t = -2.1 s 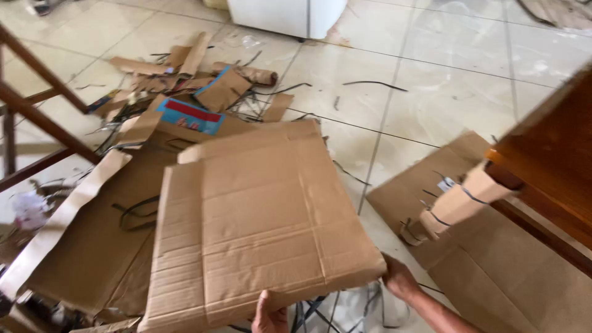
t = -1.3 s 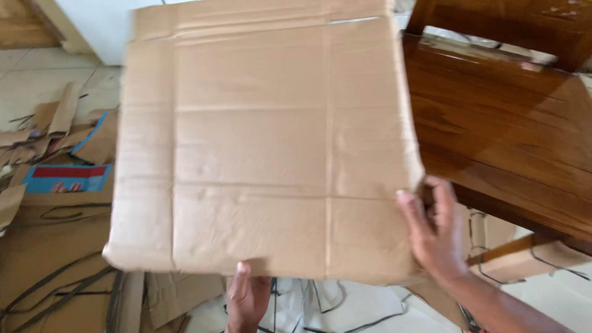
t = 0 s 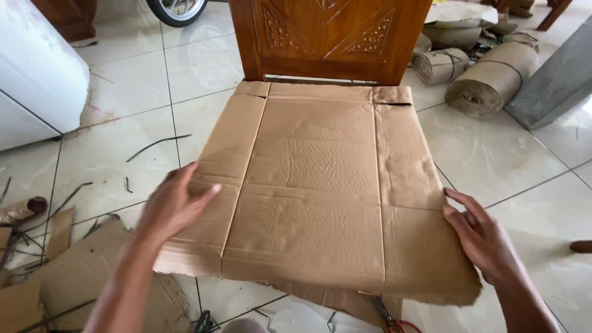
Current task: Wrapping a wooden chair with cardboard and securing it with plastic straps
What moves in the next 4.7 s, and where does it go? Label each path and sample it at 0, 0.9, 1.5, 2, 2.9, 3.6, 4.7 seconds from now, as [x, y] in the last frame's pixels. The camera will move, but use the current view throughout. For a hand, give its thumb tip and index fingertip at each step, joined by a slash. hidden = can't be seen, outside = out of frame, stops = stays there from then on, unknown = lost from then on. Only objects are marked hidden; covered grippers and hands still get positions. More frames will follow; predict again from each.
large creased cardboard sheet: [316, 185] [314, 175] [310, 167] [309, 169] [316, 177] [316, 192] [311, 187]
left hand: [215, 191]/[195, 161] [238, 151]/[210, 149] [284, 230]/[296, 207] [282, 239]/[298, 212] [294, 257]/[300, 235] [245, 328]/[247, 317] [265, 265]/[259, 244]
right hand: [448, 210]/[444, 194] [337, 286]/[329, 231] [349, 253]/[325, 220] [348, 253]/[326, 221] [322, 252]/[310, 227] [325, 270]/[320, 234] [330, 262]/[317, 235]

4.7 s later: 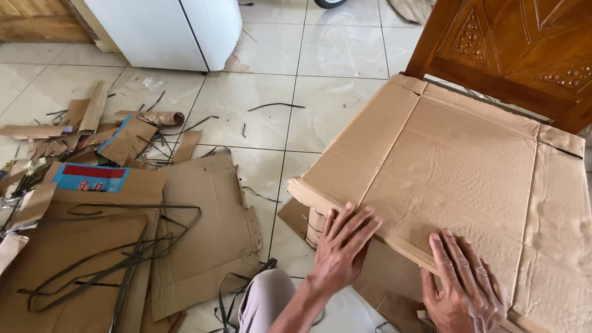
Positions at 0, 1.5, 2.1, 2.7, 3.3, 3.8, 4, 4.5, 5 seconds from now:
large creased cardboard sheet: [458, 190] [492, 178] stops
short black plastic strap: [125, 282] [125, 282] [125, 282] [125, 282] [186, 308] [115, 332] outside [173, 318] [256, 294]
left hand: [369, 240]/[378, 219] [325, 229]/[329, 213] [293, 272]/[300, 249] outside outside [172, 329]/[196, 319] outside/[158, 329] [178, 301]/[186, 295] [191, 275]/[205, 277]
right hand: [432, 268]/[435, 236] [328, 270]/[321, 249] [277, 283]/[273, 279] [257, 310]/[255, 304] [219, 293]/[218, 288] [241, 326]/[243, 331] [261, 300]/[269, 305] [217, 317]/[212, 316] [308, 279]/[312, 281]

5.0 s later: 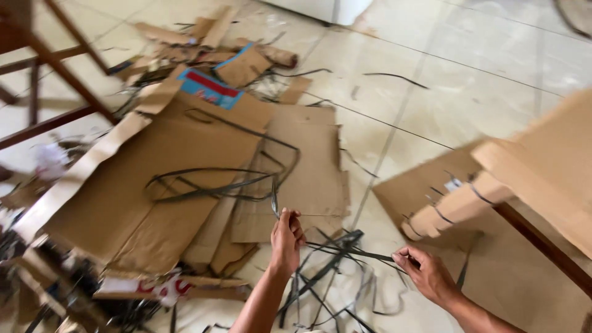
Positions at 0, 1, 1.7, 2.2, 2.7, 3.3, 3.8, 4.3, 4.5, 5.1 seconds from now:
short black plastic strap: [347, 251] outside outside outside outside [493, 270] [436, 285] [352, 241] [309, 277] [309, 277]
cardboard strip with red and white print: [171, 289] [171, 289] [171, 289] [171, 289] [171, 289] [171, 289] [171, 289] [171, 289] [171, 289] [217, 305]
left hand: [285, 210]/[297, 216] [464, 120]/[466, 120] [581, 145]/outside outside outside [477, 260]/[495, 252] [367, 293]/[369, 262] [334, 309]/[317, 280] [327, 321]/[311, 294] outside
right hand: [396, 259]/[397, 263] [573, 280]/[566, 262] outside outside outside outside [445, 257]/[436, 264] [348, 192]/[339, 192] [319, 222]/[305, 209] [290, 294]/[284, 300]

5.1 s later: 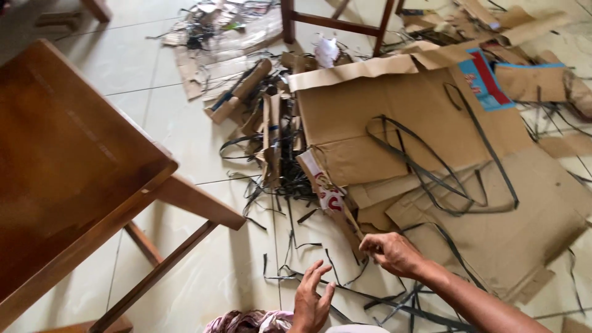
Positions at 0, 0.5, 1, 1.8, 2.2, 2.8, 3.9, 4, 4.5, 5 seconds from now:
long black plastic strap: [412, 157] [412, 157] [412, 157] [436, 222] [369, 260] [402, 249] [444, 238] [460, 244] outside outside
cardboard strip with red and white print: [333, 202] [344, 212] [320, 248] [298, 241] stops
left hand: [332, 287]/[330, 269] [320, 254]/[318, 240] [331, 274]/[329, 260] [348, 258]/[347, 247] [313, 226]/[321, 232] [366, 264]/[372, 234] [352, 204]/[347, 189] [366, 203]/[352, 183] [451, 206]/[450, 197] outside/[510, 332]
right hand: [372, 254]/[364, 252] [384, 253]/[377, 241] [358, 283]/[348, 262] [401, 234]/[395, 229] [394, 272]/[393, 270] [414, 270]/[408, 264] [499, 278]/[491, 277] [524, 295]/[522, 297] outside outside

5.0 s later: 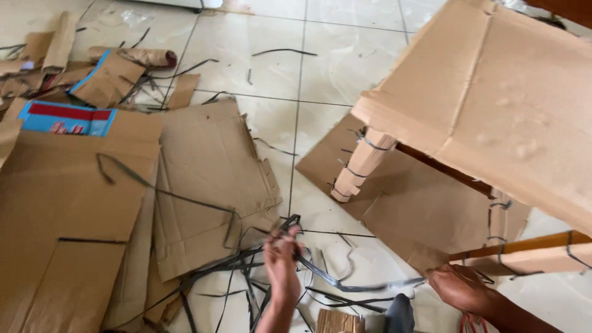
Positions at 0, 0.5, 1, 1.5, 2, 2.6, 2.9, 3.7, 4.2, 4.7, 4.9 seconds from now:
long black plastic strap: [352, 287] [349, 255] [333, 264] [313, 254] [308, 204] [283, 237] [296, 227] [299, 199] [287, 230] [292, 274] [313, 279]
thin bent black plastic strap: [171, 194] [171, 194] [180, 195] [192, 205] [213, 208] [234, 223] [248, 219] [253, 223] [244, 217] [244, 215] [248, 217]
left hand: [289, 240]/[283, 230] [356, 259]/[348, 260] [238, 243]/[234, 233] [240, 226]/[236, 226] [201, 204]/[218, 207] [266, 258]/[269, 251] [299, 287]/[301, 285] [152, 284]/[147, 285] [263, 210]/[278, 206] [238, 216]/[251, 215] [261, 225]/[273, 232]
right hand: [432, 282]/[436, 285] [354, 271]/[355, 286] [345, 281]/[360, 286] [318, 259]/[328, 268] [299, 197]/[289, 199] [273, 221]/[275, 228] [286, 188]/[285, 192] [311, 161]/[313, 163] [288, 229]/[288, 224] [331, 307]/[344, 303] [317, 277]/[309, 263]

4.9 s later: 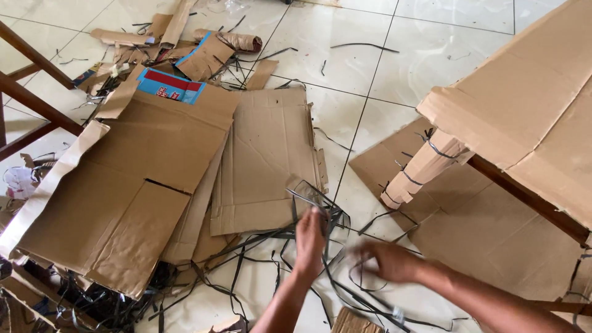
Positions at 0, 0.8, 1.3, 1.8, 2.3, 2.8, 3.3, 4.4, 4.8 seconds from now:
long black plastic strap: [359, 273] [355, 263] [353, 262] [349, 261] [352, 265] [351, 265] [348, 270] [358, 271] [367, 280]
left hand: [317, 209]/[327, 219] [337, 231]/[338, 232] [347, 243]/[334, 223] [334, 227]/[338, 213] [335, 228]/[341, 233] [348, 239]/[351, 242] [330, 224]/[338, 225] [338, 236]/[337, 231] [336, 233]/[340, 228]
right hand: [362, 274]/[356, 258] [339, 217]/[341, 223] [336, 225]/[340, 224] [345, 231]/[349, 232] [344, 236]/[346, 234] [344, 228]/[343, 229] [341, 239]/[344, 241] [346, 229]/[338, 224] [341, 237]/[343, 235]

